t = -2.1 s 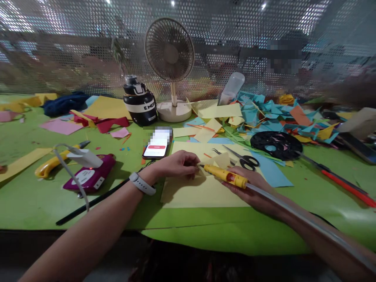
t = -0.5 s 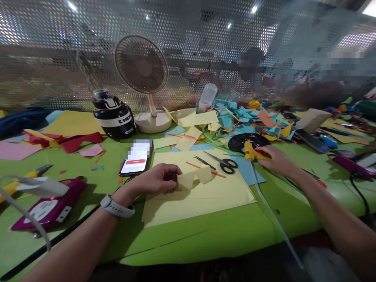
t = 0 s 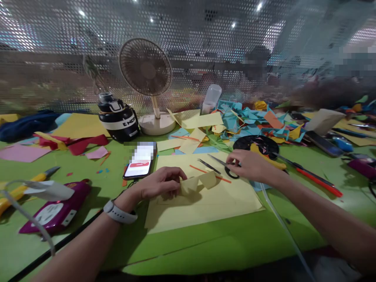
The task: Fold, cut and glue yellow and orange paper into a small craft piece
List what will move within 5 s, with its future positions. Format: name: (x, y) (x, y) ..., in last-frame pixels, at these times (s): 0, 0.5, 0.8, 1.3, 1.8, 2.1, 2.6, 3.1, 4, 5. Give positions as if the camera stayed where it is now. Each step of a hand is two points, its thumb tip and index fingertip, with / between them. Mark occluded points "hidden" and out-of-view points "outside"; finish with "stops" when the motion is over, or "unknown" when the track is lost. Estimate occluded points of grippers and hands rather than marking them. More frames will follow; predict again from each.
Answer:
metal tweezers: (209, 166) (209, 166) (209, 166) (209, 166) (209, 166) (209, 166) (203, 164) (203, 162) (197, 154) (178, 152)
left hand: (182, 187)/(186, 185) (183, 189)/(188, 186) (183, 189)/(188, 186) (182, 189)/(188, 188) (182, 191)/(187, 188) (182, 192)/(187, 189) (182, 194)/(187, 189) (181, 194)/(187, 189) (188, 184)/(187, 184) (177, 154)/(179, 156)
right hand: (229, 165)/(228, 167) (202, 157)/(195, 152) (196, 155)/(194, 146) (210, 149)/(206, 149) (227, 160)/(227, 161) (231, 169)/(229, 163) (210, 166)/(212, 164) (208, 166)/(209, 163) (201, 159)/(204, 154) (179, 150)/(176, 151)

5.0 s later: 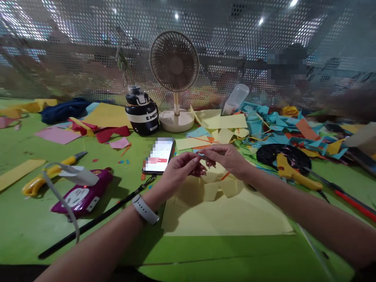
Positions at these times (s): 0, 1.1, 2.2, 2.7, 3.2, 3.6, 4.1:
metal tweezers: (207, 157) (213, 143) (209, 146) (209, 145) (209, 146) (209, 146) (231, 145)
left hand: (201, 157)/(201, 158) (196, 166)/(197, 169) (196, 168)/(197, 170) (196, 168)/(198, 170) (196, 167)/(197, 170) (197, 168)/(197, 170) (201, 197)/(206, 182)
right hand: (204, 153)/(199, 153) (202, 145)/(203, 147) (200, 147)/(200, 150) (199, 146)/(200, 149) (201, 147)/(200, 150) (198, 146)/(200, 149) (214, 145)/(214, 147)

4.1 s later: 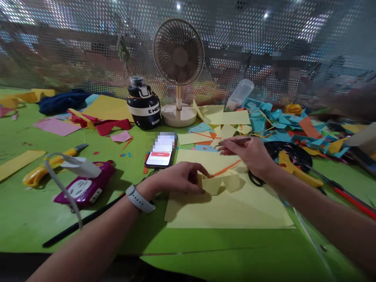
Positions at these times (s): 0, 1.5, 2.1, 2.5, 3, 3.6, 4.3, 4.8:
yellow paper glasses craft piece: (220, 183) (214, 181) (214, 182) (213, 183) (212, 183) (212, 185) stops
metal tweezers: (236, 141) (234, 184) (232, 185) (233, 182) (230, 182) (233, 181) stops
left hand: (204, 192)/(209, 178) (211, 192)/(206, 190) (210, 194)/(206, 192) (213, 194)/(207, 192) (213, 194)/(206, 194) (215, 195)/(205, 193) (214, 193)/(205, 193) (212, 192)/(206, 192)
right hand: (219, 140)/(218, 142) (221, 186)/(216, 187) (219, 188)/(213, 184) (221, 185)/(215, 176) (219, 184)/(214, 179) (221, 183)/(216, 179) (222, 184)/(219, 182) (222, 184)/(219, 183)

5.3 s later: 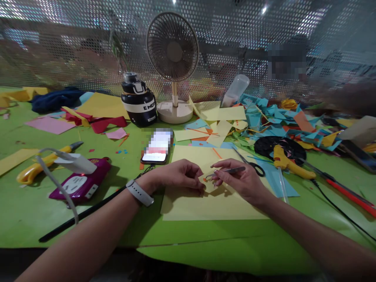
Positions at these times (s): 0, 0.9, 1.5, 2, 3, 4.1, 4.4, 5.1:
yellow hot glue gun: (288, 163) (288, 163) (288, 163) (288, 163) (288, 163) (286, 160) (285, 160) (238, 168)
yellow paper glasses craft piece: (208, 180) (207, 180) (208, 179) (208, 175) (211, 173) (215, 166) (216, 167) (205, 165)
metal tweezers: (227, 172) (226, 171) (226, 175) (232, 166) (236, 164) (244, 174) (244, 174) hidden
left hand: (206, 189)/(201, 187) (208, 184)/(203, 188) (201, 181)/(194, 186) (204, 175)/(203, 177) (211, 187)/(205, 172) (208, 169)/(200, 163) (208, 173)/(201, 163) (207, 173)/(201, 163)
right hand: (217, 172)/(213, 168) (217, 173)/(213, 171) (212, 185)/(205, 178) (216, 174)/(212, 169) (220, 168)/(217, 164) (292, 170)/(282, 153) (296, 168)/(290, 157) (229, 181)/(229, 187)

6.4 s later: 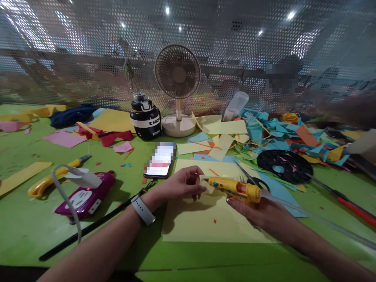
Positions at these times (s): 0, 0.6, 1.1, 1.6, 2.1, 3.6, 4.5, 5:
yellow hot glue gun: (236, 188) (237, 190) (235, 186) (236, 187) (236, 188) (286, 174) (288, 176) (288, 176)
yellow paper glasses craft piece: (207, 185) (208, 186) (207, 184) (207, 184) (207, 185) (219, 179) (210, 184) (212, 186)
left hand: (210, 190)/(203, 180) (209, 190)/(202, 180) (210, 190)/(203, 180) (208, 190)/(203, 180) (210, 190)/(203, 181) (203, 183)/(199, 171) (205, 183)/(200, 174) (213, 194)/(210, 187)
right hand: (227, 198)/(222, 191) (227, 199)/(222, 192) (228, 199)/(226, 197) (228, 199)/(227, 199) (227, 201)/(224, 198) (286, 179)/(279, 172) (231, 219)/(213, 198) (220, 194)/(206, 175)

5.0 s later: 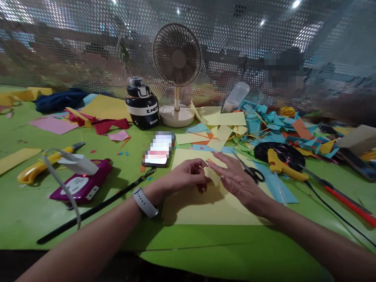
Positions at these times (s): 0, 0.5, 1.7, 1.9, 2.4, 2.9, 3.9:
yellow hot glue gun: (282, 166) (282, 166) (282, 166) (282, 166) (282, 166) (282, 166) (298, 150)
yellow paper glasses craft piece: (211, 174) (211, 176) (218, 184) (217, 183) (222, 172) (221, 177) (218, 171)
tiny orange paper piece: hidden hidden hidden hidden (212, 163) (208, 172) (205, 172)
left hand: (213, 182)/(209, 175) (215, 181)/(209, 175) (218, 181)/(207, 187) (217, 175)/(212, 183) (203, 151)/(199, 163) (216, 181)/(204, 177) (206, 185)/(199, 180)
right hand: (220, 181)/(206, 164) (214, 188)/(205, 167) (220, 175)/(219, 176) (220, 174)/(221, 181) (229, 166)/(228, 172) (231, 165)/(228, 170) (291, 156)/(293, 161)

